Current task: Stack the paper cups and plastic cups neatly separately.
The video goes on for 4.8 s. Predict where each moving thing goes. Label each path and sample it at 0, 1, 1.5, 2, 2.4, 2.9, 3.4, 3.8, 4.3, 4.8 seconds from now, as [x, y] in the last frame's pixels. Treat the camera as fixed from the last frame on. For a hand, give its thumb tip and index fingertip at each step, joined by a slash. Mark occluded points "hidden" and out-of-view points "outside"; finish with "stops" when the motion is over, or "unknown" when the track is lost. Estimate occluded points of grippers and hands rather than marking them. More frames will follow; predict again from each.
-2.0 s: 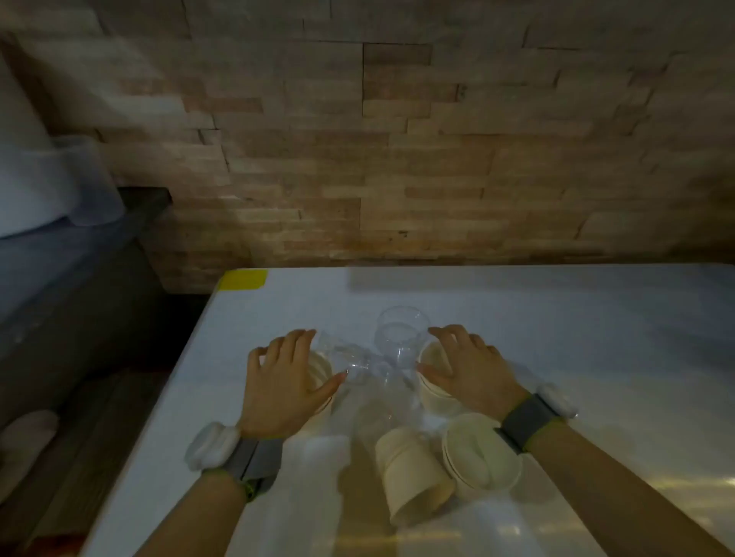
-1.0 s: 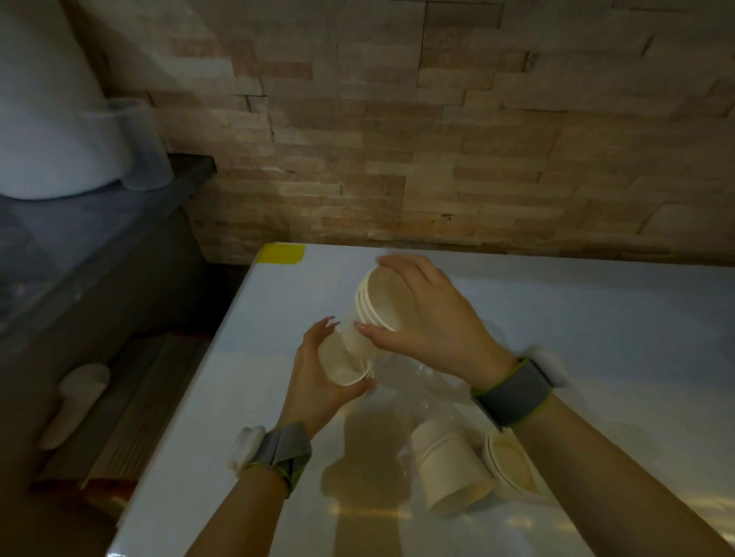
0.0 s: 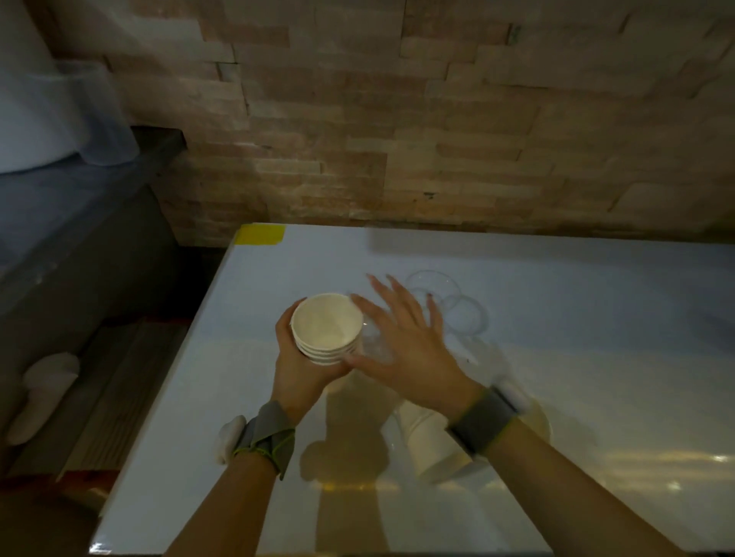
white paper cup stack: [330, 354] [335, 346] [327, 351] [325, 356] [335, 339] stops
short stack of paper cups: [533, 423] [494, 343] [322, 302] [316, 325] hidden hidden hidden hidden hidden hidden
single white paper cup: [432, 442] [432, 442] [432, 442] [432, 442] [432, 442] [467, 412] [443, 296] [338, 307] [315, 318] hidden
clear plastic cup stack: [424, 386] [424, 386] [424, 386] [424, 386] [424, 386] [423, 390] [422, 393] [389, 413] [378, 413] [386, 394]
left hand: [355, 366]/[304, 308] [356, 366]/[305, 313] [356, 363]/[309, 308] [371, 363]/[306, 304] [374, 430]/[376, 403] [427, 397]/[443, 352] [437, 417]/[415, 367] [407, 436]/[386, 381] [402, 440]/[381, 382] [408, 428]/[385, 374]
right hand: [343, 353]/[352, 291] [466, 343]/[491, 293] [301, 315]/[307, 257] [300, 336]/[302, 277] [423, 439]/[479, 360] [438, 437]/[479, 383] [436, 294]/[470, 238] [316, 296]/[315, 227] [294, 298]/[289, 254] [403, 316]/[412, 265]

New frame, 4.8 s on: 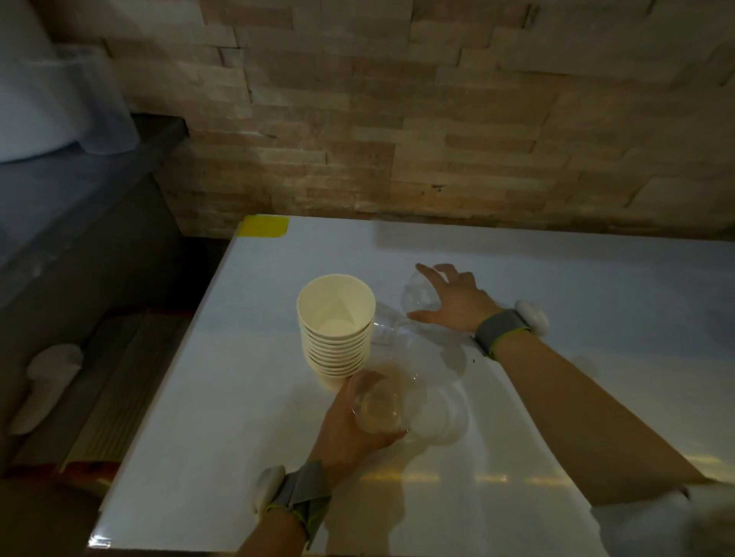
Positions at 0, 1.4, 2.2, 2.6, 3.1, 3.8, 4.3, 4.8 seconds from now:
white paper cup stack: [336, 331] [336, 331] [336, 331] [336, 331] [336, 331] [336, 329] [339, 327] [335, 274]
clear plastic cup stack: [388, 400] [393, 392] [393, 389] [392, 389] [393, 390] [395, 393] [397, 391] [438, 313]
clear plastic cup: [387, 328] [387, 328] [402, 301] [400, 363] hidden hidden hidden hidden
left hand: [411, 432]/[389, 375] [416, 422]/[386, 370] [417, 423]/[384, 367] [410, 422]/[383, 372] [401, 415]/[385, 371] [354, 384]/[298, 325] [367, 371]/[331, 330] [365, 332]/[327, 279]
right hand: [408, 314]/[418, 262] [402, 299]/[406, 261] [386, 308]/[413, 270] [376, 407]/[408, 351] [383, 436]/[416, 353] [374, 430]/[406, 364] [378, 430]/[404, 372] [410, 346]/[434, 290]

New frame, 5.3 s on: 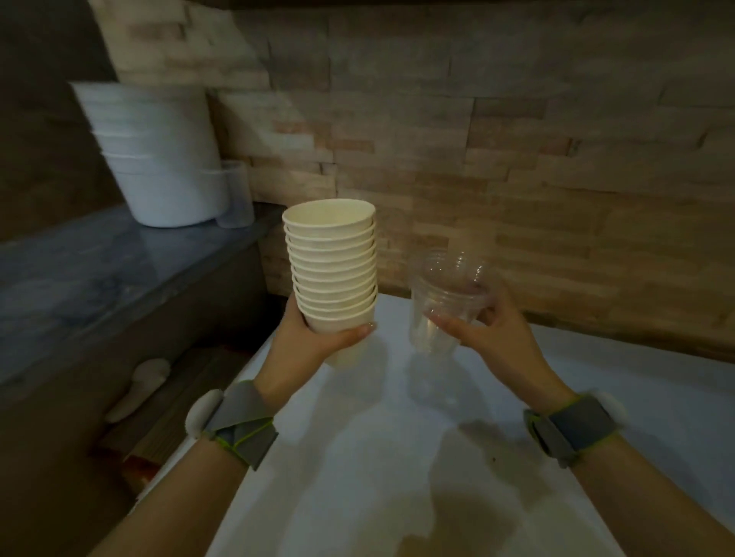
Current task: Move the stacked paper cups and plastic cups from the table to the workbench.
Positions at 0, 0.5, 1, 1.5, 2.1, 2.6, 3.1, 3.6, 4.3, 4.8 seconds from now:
white paper cup stack: [333, 276] [222, 245] outside hidden hidden hidden hidden hidden hidden hidden
clear plastic cup stack: [447, 301] [369, 256] [121, 270] outside hidden hidden hidden hidden hidden hidden
left hand: [369, 331]/[328, 269] [289, 300]/[218, 243] outside unknown
right hand: [432, 315]/[453, 268] [353, 272]/[372, 227] [33, 296]/[110, 225] unknown

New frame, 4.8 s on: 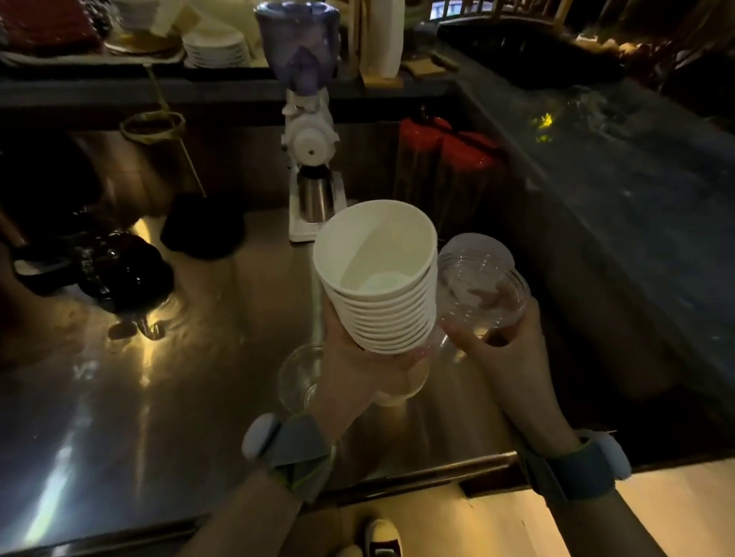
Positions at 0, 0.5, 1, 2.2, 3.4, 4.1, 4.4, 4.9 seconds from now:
white paper cup stack: [379, 281] [399, 300] hidden [389, 352] [389, 352] [389, 352] [389, 352] [395, 340]
clear plastic cup stack: [480, 301] [479, 313] [478, 309] [501, 303] [312, 242] [199, 366] [222, 362] [253, 373]
clear plastic cup: [302, 378] [302, 378] [302, 378] hidden [277, 338] hidden hidden hidden
left hand: [413, 372]/[362, 296] [434, 377]/[379, 300] unknown
right hand: [448, 332]/[494, 279] [451, 348]/[481, 297] [444, 340]/[483, 304] [468, 324]/[507, 292] [284, 310]/[337, 211] [226, 408]/[245, 299] [260, 394]/[282, 282] [351, 411]/[429, 316]

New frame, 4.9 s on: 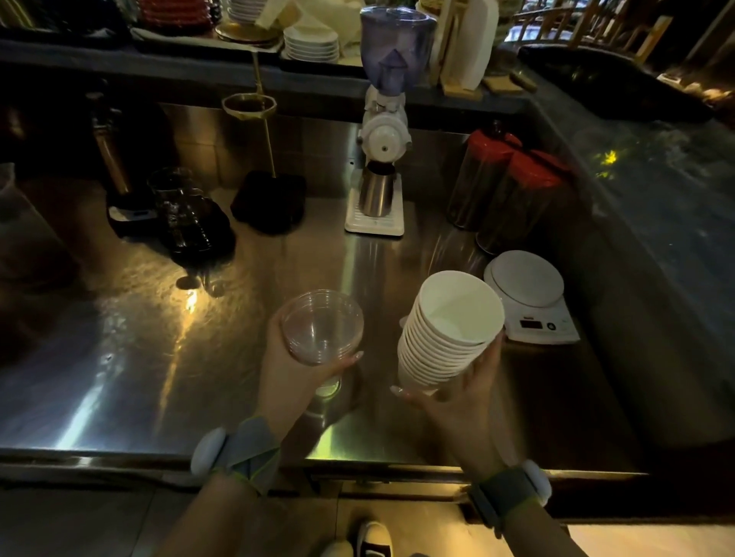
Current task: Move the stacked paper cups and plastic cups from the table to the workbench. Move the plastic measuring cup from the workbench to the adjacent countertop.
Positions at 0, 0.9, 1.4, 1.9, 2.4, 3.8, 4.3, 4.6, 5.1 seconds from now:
white paper cup stack: [446, 333] [468, 240] [510, 187] [494, 204] stops
clear plastic cup stack: [323, 330] [353, 254] [417, 210] [433, 218] [429, 220] [432, 234] stops
translucent plastic measuring cup with tabs: [439, 343] [439, 343] [439, 343] [439, 343] [439, 343] [486, 296] [634, 233] outside outside
left hand: [360, 362]/[304, 298] [385, 283]/[341, 228] [443, 234]/[404, 190] [453, 245]/[422, 199] [450, 248]/[414, 200] [434, 298]/[444, 267] [512, 222]/[532, 178] [635, 231]/[662, 176] outside
right hand: [392, 391]/[479, 318] [422, 277]/[469, 229] [469, 224]/[516, 190] [461, 234]/[502, 209] [459, 237]/[500, 210] [503, 282]/[514, 285] [674, 212]/[700, 224] outside unknown

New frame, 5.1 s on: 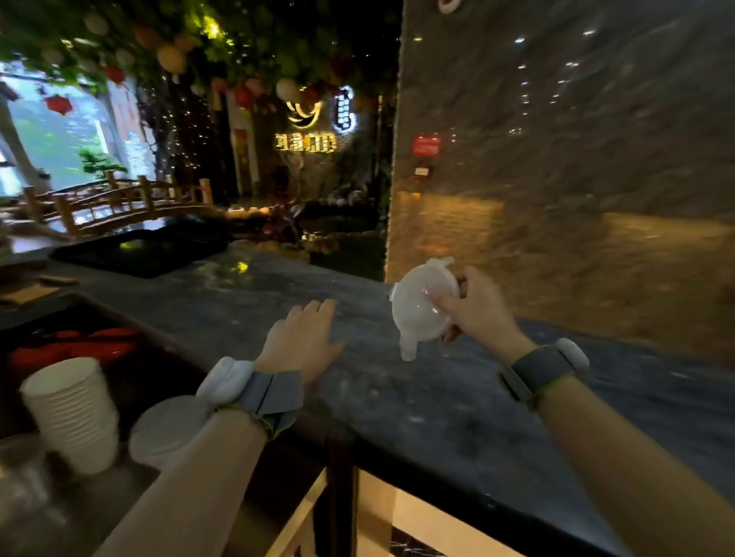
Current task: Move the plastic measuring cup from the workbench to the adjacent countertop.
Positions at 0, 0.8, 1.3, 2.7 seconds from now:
translucent plastic measuring cup with tabs: [424, 303] outside hidden hidden
left hand: [353, 333]/[344, 290] outside outside unknown
right hand: [437, 290]/[454, 286] outside unknown

